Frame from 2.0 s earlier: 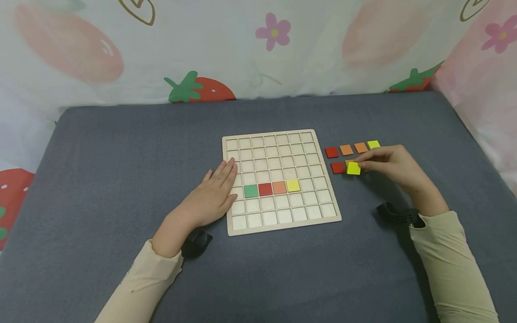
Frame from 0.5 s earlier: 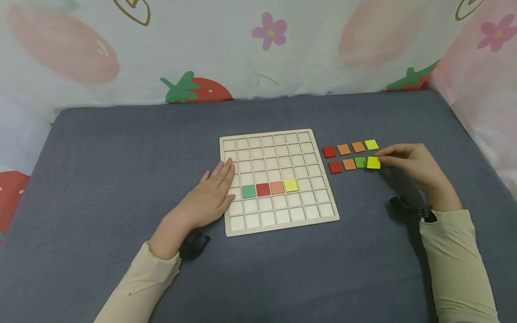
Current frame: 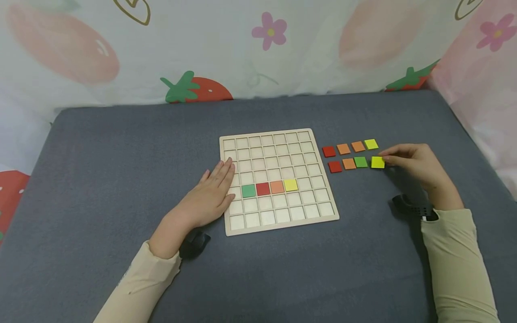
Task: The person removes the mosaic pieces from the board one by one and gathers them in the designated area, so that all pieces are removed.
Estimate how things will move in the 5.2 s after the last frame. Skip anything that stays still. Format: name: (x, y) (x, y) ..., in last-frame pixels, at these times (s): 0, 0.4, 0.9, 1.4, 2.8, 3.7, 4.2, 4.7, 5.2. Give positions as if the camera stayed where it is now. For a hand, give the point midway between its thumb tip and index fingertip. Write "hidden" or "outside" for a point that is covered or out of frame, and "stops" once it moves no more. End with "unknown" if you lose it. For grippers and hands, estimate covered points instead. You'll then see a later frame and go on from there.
right hand: (369, 157) (367, 156) (366, 153) (365, 154) (368, 158) (370, 154) (367, 152) (355, 153) (340, 157)

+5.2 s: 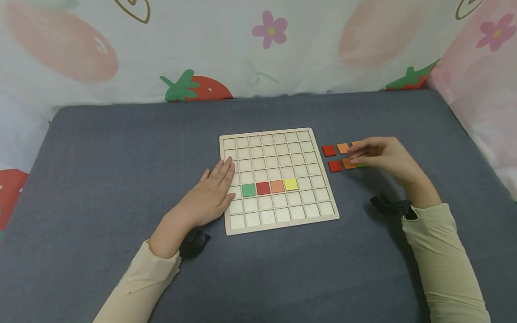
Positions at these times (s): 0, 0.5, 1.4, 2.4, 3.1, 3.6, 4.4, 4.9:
right hand: (341, 157) (333, 161) (317, 169) (273, 174) (254, 178) (250, 184) stops

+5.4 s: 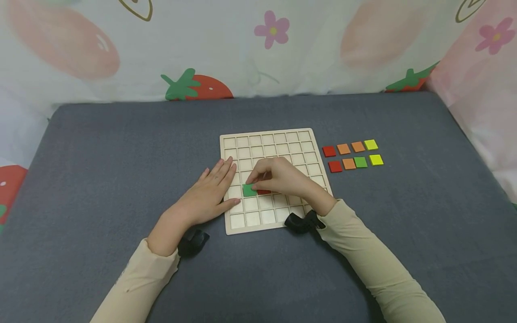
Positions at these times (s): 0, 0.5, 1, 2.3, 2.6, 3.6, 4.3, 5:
green square mosaic tile: (250, 190) (249, 190) (254, 189) (275, 186) (280, 187) (298, 183) (310, 182) (326, 178)
right hand: (247, 185) (247, 185) (252, 182) (272, 180) (278, 181) (293, 176) (305, 176) (320, 171)

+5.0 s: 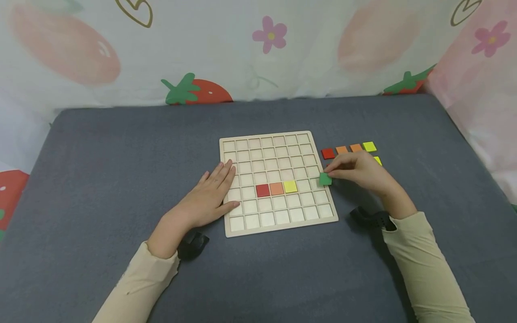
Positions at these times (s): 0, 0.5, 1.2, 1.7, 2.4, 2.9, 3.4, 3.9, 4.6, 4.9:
green square mosaic tile: (325, 179) (334, 180) (340, 182) stops
right hand: (318, 173) (326, 174) (332, 176) (332, 175) (334, 174) (331, 174) (323, 175) (309, 178) (286, 180) (276, 180)

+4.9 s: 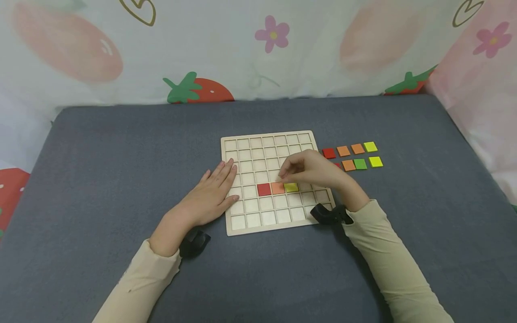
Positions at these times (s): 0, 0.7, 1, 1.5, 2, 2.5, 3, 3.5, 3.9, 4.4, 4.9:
right hand: (277, 180) (265, 182) (263, 183) (263, 185) (263, 185) (263, 185) (261, 185) (261, 185) (262, 185) (264, 183) (266, 182)

